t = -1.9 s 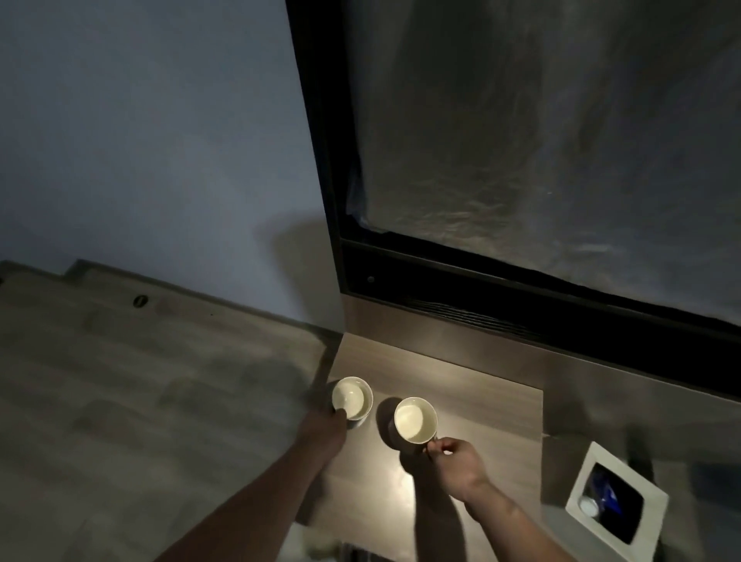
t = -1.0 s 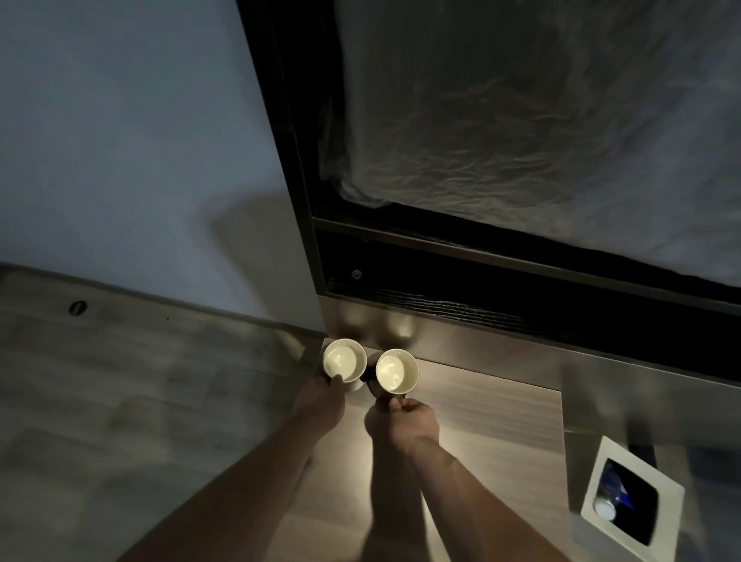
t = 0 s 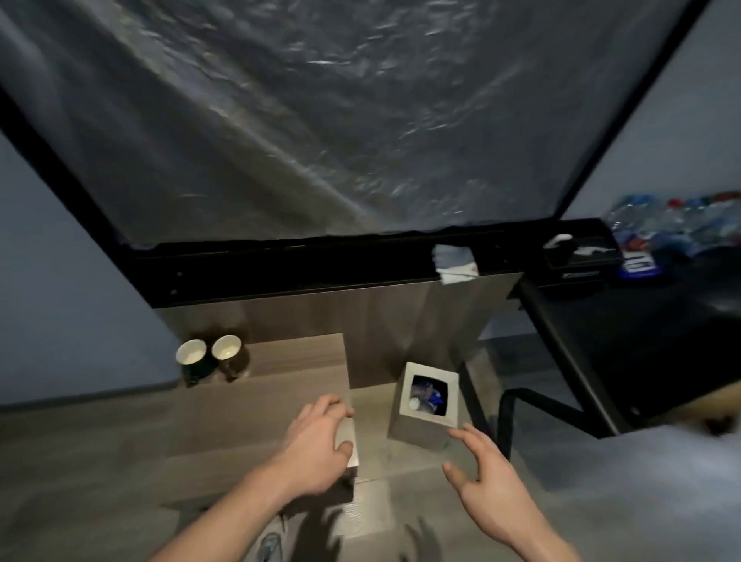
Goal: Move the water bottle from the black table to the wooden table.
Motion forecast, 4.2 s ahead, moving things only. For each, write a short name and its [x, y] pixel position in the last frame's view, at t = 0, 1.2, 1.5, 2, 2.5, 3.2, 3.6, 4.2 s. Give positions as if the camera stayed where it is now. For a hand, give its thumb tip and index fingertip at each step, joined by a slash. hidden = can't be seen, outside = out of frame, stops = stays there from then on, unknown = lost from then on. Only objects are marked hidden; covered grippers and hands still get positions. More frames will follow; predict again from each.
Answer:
left hand: [351, 437]/[355, 403] outside outside outside outside outside outside outside
right hand: [442, 461]/[446, 425] outside outside outside outside outside outside outside

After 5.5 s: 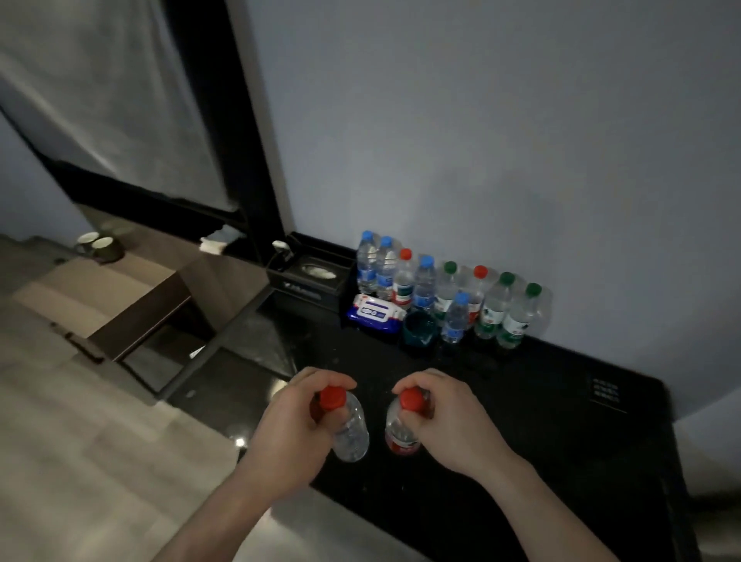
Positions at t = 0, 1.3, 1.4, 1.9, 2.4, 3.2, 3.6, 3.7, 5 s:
clear red-capped bottle without label: [344, 422] [20, 335] [13, 328] outside outside [66, 233] [103, 234] [107, 236] [109, 239]
small red-capped bottle with red label: [404, 423] [105, 324] [97, 318] [38, 288] [33, 262] [93, 244] [114, 245] [114, 244] [122, 250]
left hand: [343, 408]/[356, 385] outside outside outside outside [45, 218]/[54, 213] [87, 221]/[92, 221] [91, 223]/[97, 222] outside/[11, 225]
right hand: [402, 412]/[393, 389] [69, 307]/[67, 294] [60, 297]/[58, 284] [0, 270]/outside [0, 241]/outside [72, 227]/[71, 225] [96, 232]/[94, 229] [98, 232]/[96, 228] [25, 228]/[50, 220]

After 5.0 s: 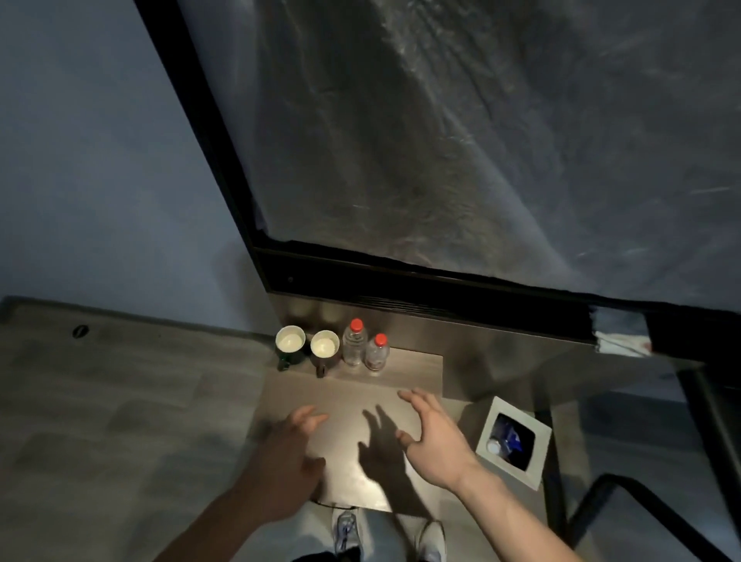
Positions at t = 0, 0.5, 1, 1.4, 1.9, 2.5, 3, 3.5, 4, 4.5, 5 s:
left hand: [318, 458]/[323, 419] [386, 499]/[383, 432] outside outside outside outside outside outside outside outside outside
right hand: [400, 432]/[401, 389] [474, 514]/[488, 454] outside outside outside outside outside outside outside outside outside

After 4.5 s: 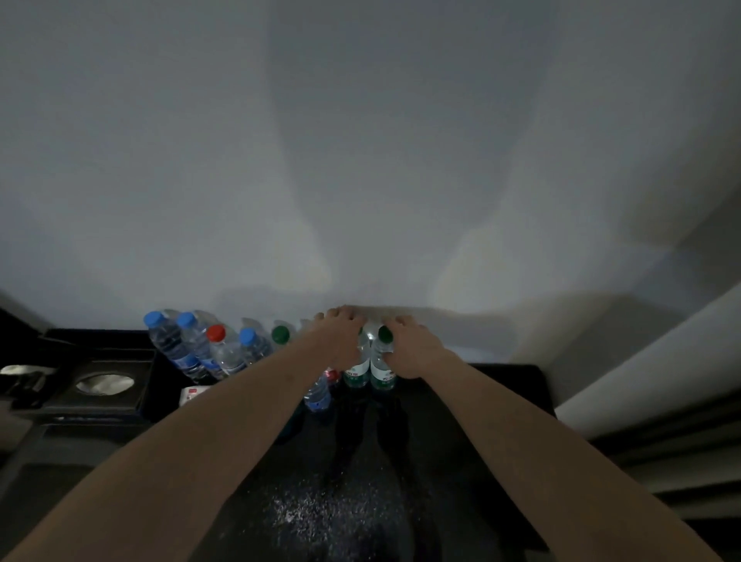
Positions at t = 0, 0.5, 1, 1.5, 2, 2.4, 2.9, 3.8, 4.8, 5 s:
green-capped water bottle: [358, 359] [368, 364] [356, 452] outside outside hidden hidden outside outside outside
green-capped water bottle: [382, 359] [399, 371] [433, 447] outside outside outside outside outside outside outside
left hand: [355, 350]/[362, 315] [354, 358]/[365, 341] [353, 443]/[362, 416] outside unknown
right hand: [384, 354]/[388, 320] [409, 363]/[412, 352] [437, 433]/[438, 423] outside outside unknown

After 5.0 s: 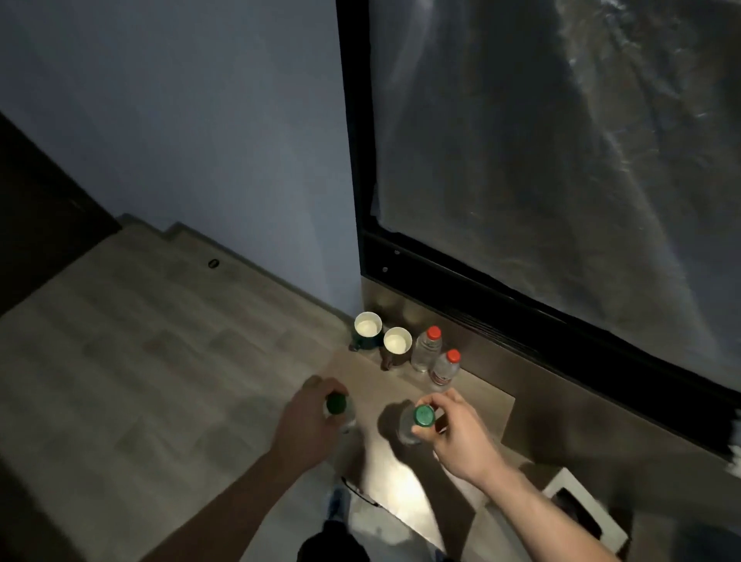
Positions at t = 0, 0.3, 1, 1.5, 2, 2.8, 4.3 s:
green-capped water bottle: [340, 411] [333, 373] [348, 350] stops
green-capped water bottle: [417, 422] [384, 390] [369, 366] stops
left hand: [344, 420]/[346, 402] [324, 375]/[333, 362] [336, 350]/[349, 339] [330, 358]/[346, 332] [389, 527]/[407, 482] outside unknown
right hand: [412, 431]/[415, 411] [378, 396]/[377, 377] [360, 363]/[365, 348] [360, 371]/[371, 342] outside/[523, 552] unknown

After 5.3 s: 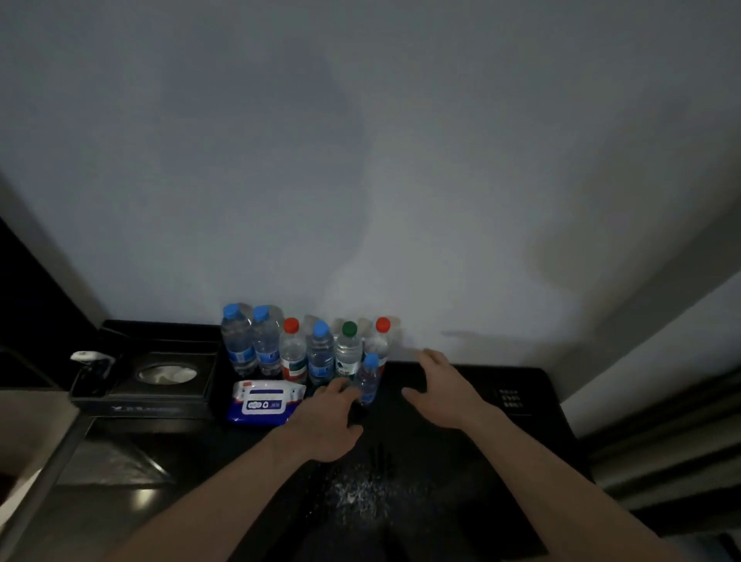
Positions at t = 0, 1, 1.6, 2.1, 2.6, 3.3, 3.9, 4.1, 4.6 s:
small blue-capped water bottle: [368, 379] [379, 386] [348, 489] outside outside outside outside outside outside
tall red-capped bottle with red label: [379, 341] [416, 369] [418, 454] outside outside outside outside outside outside
left hand: [362, 425]/[362, 388] [387, 384]/[394, 378] [350, 492]/[361, 470] outside unknown
right hand: [403, 389]/[415, 350] [426, 359]/[420, 349] [420, 448]/[413, 424] outside outside outside outside outside outside

